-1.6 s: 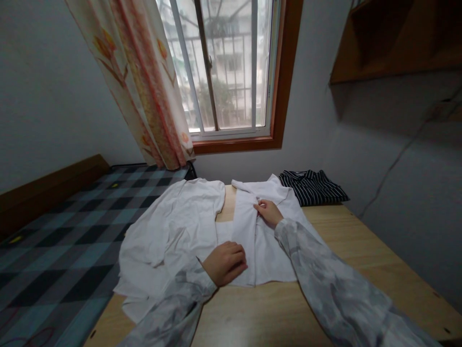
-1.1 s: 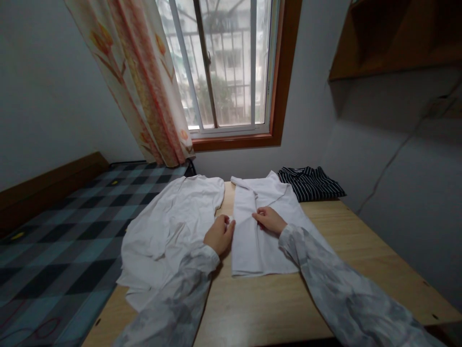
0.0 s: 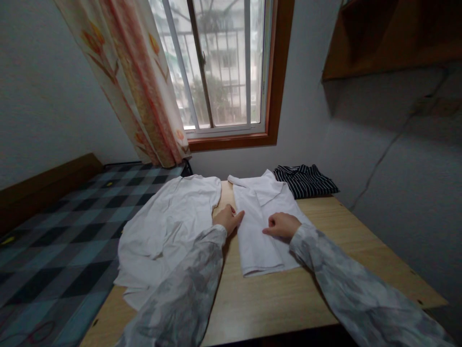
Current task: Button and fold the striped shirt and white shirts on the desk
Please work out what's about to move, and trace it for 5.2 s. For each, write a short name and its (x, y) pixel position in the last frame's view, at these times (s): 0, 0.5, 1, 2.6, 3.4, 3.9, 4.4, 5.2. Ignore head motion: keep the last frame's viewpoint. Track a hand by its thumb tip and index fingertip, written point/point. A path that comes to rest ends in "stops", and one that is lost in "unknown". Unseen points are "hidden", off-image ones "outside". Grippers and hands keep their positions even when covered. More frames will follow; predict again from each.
white collared shirt: (263, 220) (263, 227) (267, 235) (264, 230) (263, 231) (263, 232) stops
left hand: (242, 213)/(234, 215) (242, 222)/(234, 227) (257, 225)/(253, 208) (250, 180)/(246, 180) (243, 192)/(238, 194) (231, 191)/(231, 193) (233, 186)/(231, 189) (261, 227)/(257, 205)
right hand: (263, 230)/(272, 231) (259, 234)/(260, 216) (263, 221)/(262, 205) (259, 202)/(260, 207) (254, 212)/(257, 204) (257, 210)/(256, 206) (256, 213)/(256, 212) (259, 205)/(259, 207)

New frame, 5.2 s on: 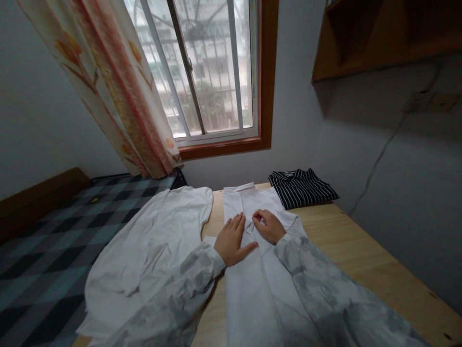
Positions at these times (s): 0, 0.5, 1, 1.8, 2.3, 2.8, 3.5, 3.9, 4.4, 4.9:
white collared shirt: (261, 254) (263, 258) (262, 253) (257, 248) (254, 248) (238, 252) (244, 240) (252, 237) (253, 239) (260, 233)
left hand: (256, 246)/(251, 219) (251, 257)/(249, 225) (225, 242)/(215, 242) (224, 275)/(219, 260) (225, 292)/(222, 283) (189, 248)/(189, 248) (202, 216)/(198, 214) (203, 219)/(203, 213) (207, 302)/(216, 287) (201, 262)/(200, 270)
right hand: (254, 219)/(254, 221) (266, 234)/(261, 221) (273, 201)/(271, 196) (247, 191)/(255, 192) (249, 188)/(251, 188) (282, 183)/(283, 181) (305, 191)/(307, 190) (323, 199)/(325, 197) (336, 249)/(322, 239) (340, 242)/(336, 245)

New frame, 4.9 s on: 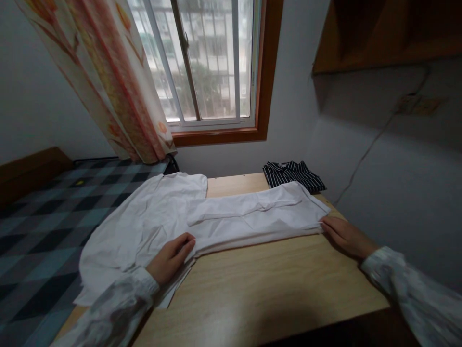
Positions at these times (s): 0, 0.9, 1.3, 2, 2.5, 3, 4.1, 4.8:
left hand: (196, 242)/(195, 250) (193, 225)/(188, 229) (199, 218)/(193, 218) (196, 212)/(194, 212) (212, 215)/(209, 204) (222, 222)/(225, 215) (207, 218)/(199, 223) (205, 224)/(209, 212)
right hand: (322, 227)/(319, 230) (312, 213)/(310, 212) (271, 209)/(275, 211) (269, 201)/(266, 196) (293, 205)/(290, 204) (303, 196)/(307, 193) (297, 201)/(302, 201) (303, 201)/(306, 195)

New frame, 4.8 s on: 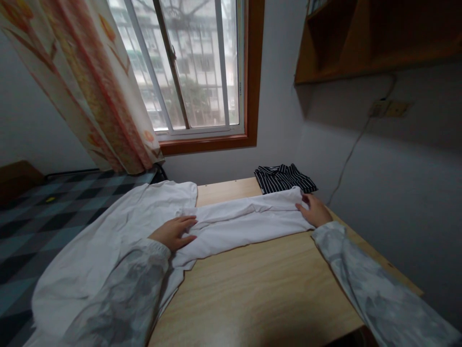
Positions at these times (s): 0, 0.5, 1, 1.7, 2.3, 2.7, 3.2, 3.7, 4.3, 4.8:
white collared shirt: (244, 221) (257, 238) (262, 233) (260, 236) (260, 236) (258, 238) (254, 238) (251, 235) stops
left hand: (195, 236)/(199, 222) (206, 243)/(203, 238) (220, 222)/(219, 215) (219, 222)/(214, 220) (213, 215)/(211, 222) (212, 218)/(210, 218) (207, 249)/(198, 246) (200, 242)/(194, 238) (212, 231)/(214, 223) (213, 232)/(216, 231)
right hand: (297, 204)/(300, 197) (322, 209)/(326, 206) (318, 197)/(322, 203) (315, 206)/(316, 205) (302, 215)/(297, 201) (303, 211)/(299, 202) (275, 232)/(279, 233) (272, 225)/(273, 226) (269, 224)/(269, 220) (271, 220)/(271, 219)

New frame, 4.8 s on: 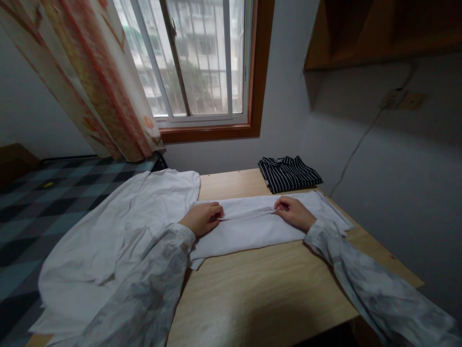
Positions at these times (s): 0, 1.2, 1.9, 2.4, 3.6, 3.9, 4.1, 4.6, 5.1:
left hand: (218, 221)/(220, 219) (213, 213)/(212, 214) (204, 210)/(205, 209) (197, 223)/(199, 222) (189, 232)/(178, 238) (186, 249)/(176, 255) (198, 261)/(178, 264) (177, 254)/(177, 253) (194, 261)/(186, 262)
right hand: (276, 210)/(275, 210) (285, 202)/(281, 202) (290, 198)/(286, 193) (294, 201)/(293, 200) (274, 218)/(272, 214) (273, 219)/(270, 213) stops

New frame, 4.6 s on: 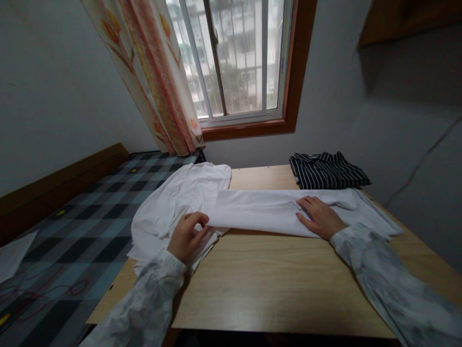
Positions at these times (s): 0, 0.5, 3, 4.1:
white collared shirt: (282, 211) (283, 213) (303, 217) (295, 211)
left hand: (209, 226)/(209, 226) (222, 236)/(215, 235) unknown
right hand: (298, 214)/(294, 206) (297, 214)/(294, 205) (268, 233)/(266, 209) (286, 224)/(283, 206)

